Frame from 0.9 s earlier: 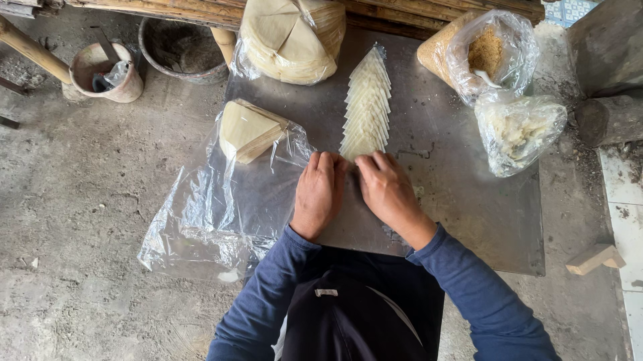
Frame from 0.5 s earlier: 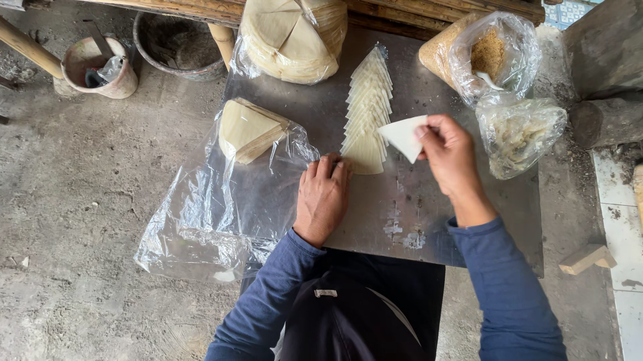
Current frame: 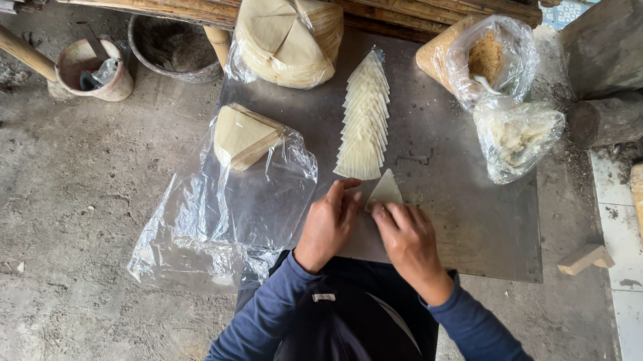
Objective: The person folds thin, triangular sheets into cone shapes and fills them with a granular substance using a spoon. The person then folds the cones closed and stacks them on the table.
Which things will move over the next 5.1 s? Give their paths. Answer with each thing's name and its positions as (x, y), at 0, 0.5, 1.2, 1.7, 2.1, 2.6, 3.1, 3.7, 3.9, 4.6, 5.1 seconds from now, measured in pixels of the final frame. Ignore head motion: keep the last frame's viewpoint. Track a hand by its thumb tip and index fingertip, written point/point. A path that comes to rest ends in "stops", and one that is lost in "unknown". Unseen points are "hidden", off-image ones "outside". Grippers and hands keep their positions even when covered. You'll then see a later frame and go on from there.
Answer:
white plastic spoon: (486, 85) (486, 85) (481, 72) (496, 63) (447, 143) (392, 200) (392, 201) (484, 72) (489, 70) (452, 138) (391, 200)
left hand: (358, 195)/(356, 182) (362, 208)/(361, 187) (362, 202)/(356, 186) stops
right hand: (379, 217)/(374, 202) (463, 131)/(471, 113) (497, 75)/(491, 73) (522, 74)/(517, 68) (480, 158)/(474, 152) (419, 214)/(417, 204) (416, 220)/(416, 212) (502, 85)/(496, 78) (512, 75)/(507, 70) (488, 150)/(481, 145) (416, 213)/(412, 204)

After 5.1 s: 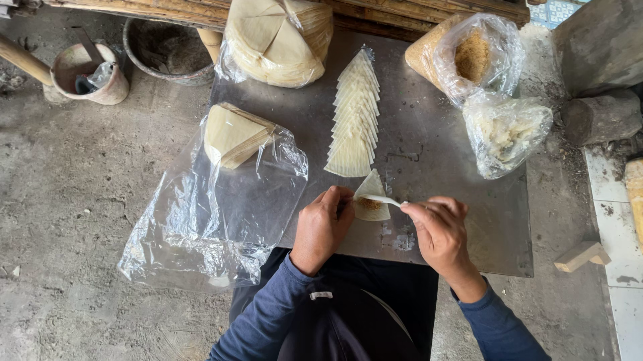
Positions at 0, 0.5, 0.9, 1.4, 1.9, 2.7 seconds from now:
white plastic spoon: (383, 200) (378, 205) (380, 203) (480, 122) (475, 80) (475, 80)
left hand: (352, 202)/(348, 194) (352, 203)/(348, 194) (351, 204)/(349, 195) (350, 200)/(349, 195) (358, 206)/(355, 199) (363, 210)/(363, 201)
right hand: (408, 213)/(404, 204) (405, 216)/(396, 213) (406, 217)/(400, 211) (517, 150)/(503, 146) (463, 131)/(467, 111) (388, 218)/(389, 208)

